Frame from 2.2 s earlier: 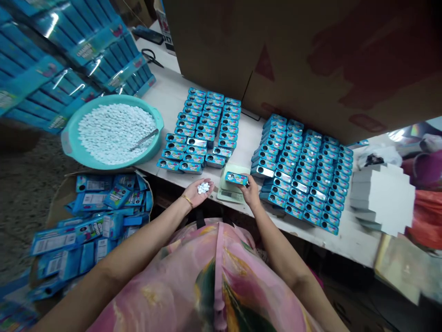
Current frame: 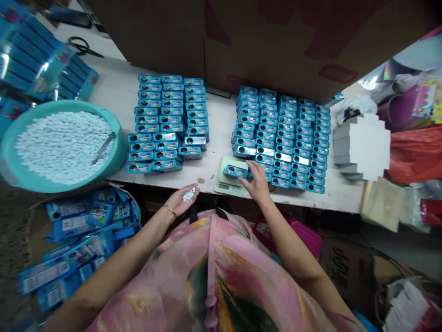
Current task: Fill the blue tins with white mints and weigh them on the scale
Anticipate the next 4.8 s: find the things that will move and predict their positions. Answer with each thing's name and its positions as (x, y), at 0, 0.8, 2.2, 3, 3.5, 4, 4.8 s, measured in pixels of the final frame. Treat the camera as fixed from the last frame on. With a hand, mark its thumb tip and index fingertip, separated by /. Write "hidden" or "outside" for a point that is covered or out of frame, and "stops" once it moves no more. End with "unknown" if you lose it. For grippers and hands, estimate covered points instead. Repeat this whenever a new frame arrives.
handful of white mints: (189, 195) (173, 198) (193, 207) (206, 186) (192, 199) (199, 198) (195, 193)
blue tin: (235, 172) (191, 160) stops
blue tin: (244, 151) (238, 151) (231, 170) stops
left hand: (192, 189)/(196, 185) (176, 192)/(179, 187) (199, 203)/(203, 197) (211, 181)/(215, 176) (198, 195)/(200, 188) (204, 193)/(207, 186) (201, 188)/(204, 182)
right hand: (242, 177)/(246, 162) (229, 156)/(228, 152) (199, 206)/(198, 200) (231, 171)/(226, 168) (242, 197)/(237, 195) (225, 185)/(221, 177) (249, 175)/(246, 172)

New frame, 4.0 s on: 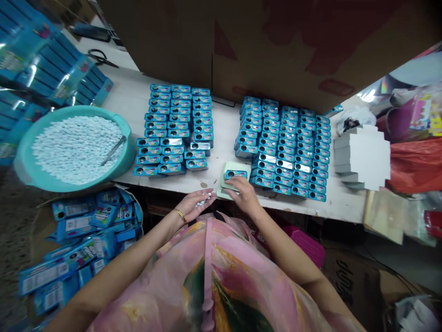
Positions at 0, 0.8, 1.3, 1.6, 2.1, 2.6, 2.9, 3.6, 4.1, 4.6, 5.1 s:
handful of white mints: (202, 201) (199, 197) (188, 201) (182, 203) (181, 199) (186, 200) (200, 194) (194, 205) (195, 203) (203, 188) (213, 182)
blue tin: (235, 175) (235, 175) (233, 175) (229, 177) (195, 173) stops
blue tin: (247, 151) (247, 151) (247, 151) (247, 151) (247, 151) (232, 164) (235, 175) (235, 175) (235, 175) (230, 175) (228, 178)
left hand: (208, 197)/(211, 190) (205, 192)/(208, 186) (191, 195)/(195, 190) (185, 197)/(189, 193) (182, 194)/(186, 188) (188, 195)/(192, 189) (201, 186)/(208, 184) (199, 196)/(203, 195) (201, 194)/(205, 193) (205, 179)/(210, 178) (216, 173)/(220, 172)
right hand: (228, 189)/(225, 181) (252, 180)/(248, 177) (237, 181)/(237, 165) (233, 181)/(229, 171) (220, 165)/(218, 158) (241, 168)/(236, 166) (221, 188)/(216, 181) (200, 205)/(198, 200) (204, 203)/(201, 201) (236, 179)/(234, 170) (229, 187)/(220, 179)

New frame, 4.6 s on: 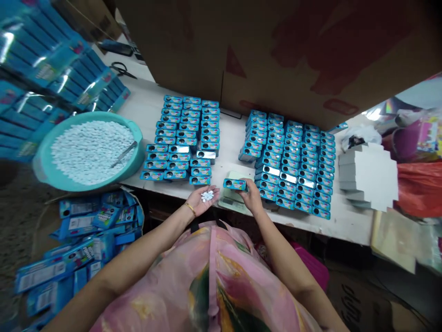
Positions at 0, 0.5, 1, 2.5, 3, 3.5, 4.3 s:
handful of white mints: (207, 196) (218, 190) (218, 192) (196, 213) (201, 211) (201, 211) (199, 215)
left hand: (209, 187)/(214, 186) (220, 182)/(225, 181) (220, 182)/(223, 181) (204, 206)/(204, 205) (205, 203)/(208, 202) (204, 204)/(208, 202) (203, 206)/(207, 205)
right hand: (240, 190)/(239, 180) (233, 197)/(224, 189) (243, 196)/(239, 185) (201, 218)/(201, 216) (229, 194)/(224, 189) (245, 182)/(240, 177) (208, 211)/(204, 208)

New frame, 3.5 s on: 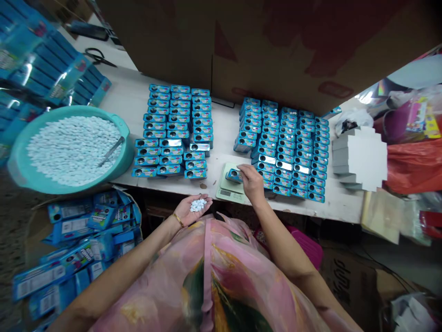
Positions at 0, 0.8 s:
right hand: (241, 173)/(236, 168) (205, 204)/(201, 201)

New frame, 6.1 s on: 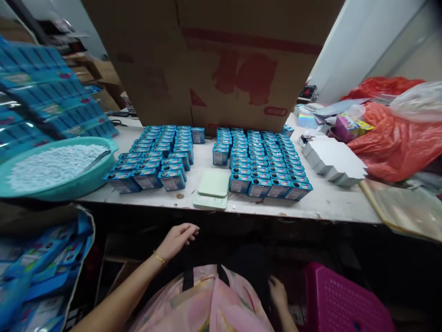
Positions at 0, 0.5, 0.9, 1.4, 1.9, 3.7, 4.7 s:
blue tin: (220, 154) (220, 154) (217, 156) (207, 175) (208, 173) (198, 182) (212, 181)

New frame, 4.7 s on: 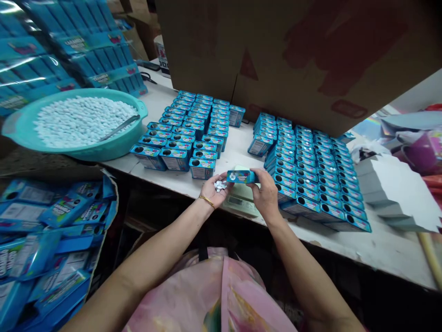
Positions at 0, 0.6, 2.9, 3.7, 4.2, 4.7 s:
handful of white mints: (220, 185) (192, 204) (178, 224) (197, 231) (209, 238) (213, 232)
blue tin: (242, 176) (238, 119) stops
blue tin: (260, 145) (260, 145) (256, 144) (249, 174) stops
left hand: (221, 175)/(224, 172) (194, 195)/(199, 191) (180, 213)/(188, 210) (199, 219)/(209, 214) (215, 224)/(223, 223) (220, 222)/(226, 222)
right hand: (252, 182)/(251, 169) (267, 209)/(273, 195) (257, 138)/(257, 138) (253, 182)/(249, 175) unknown

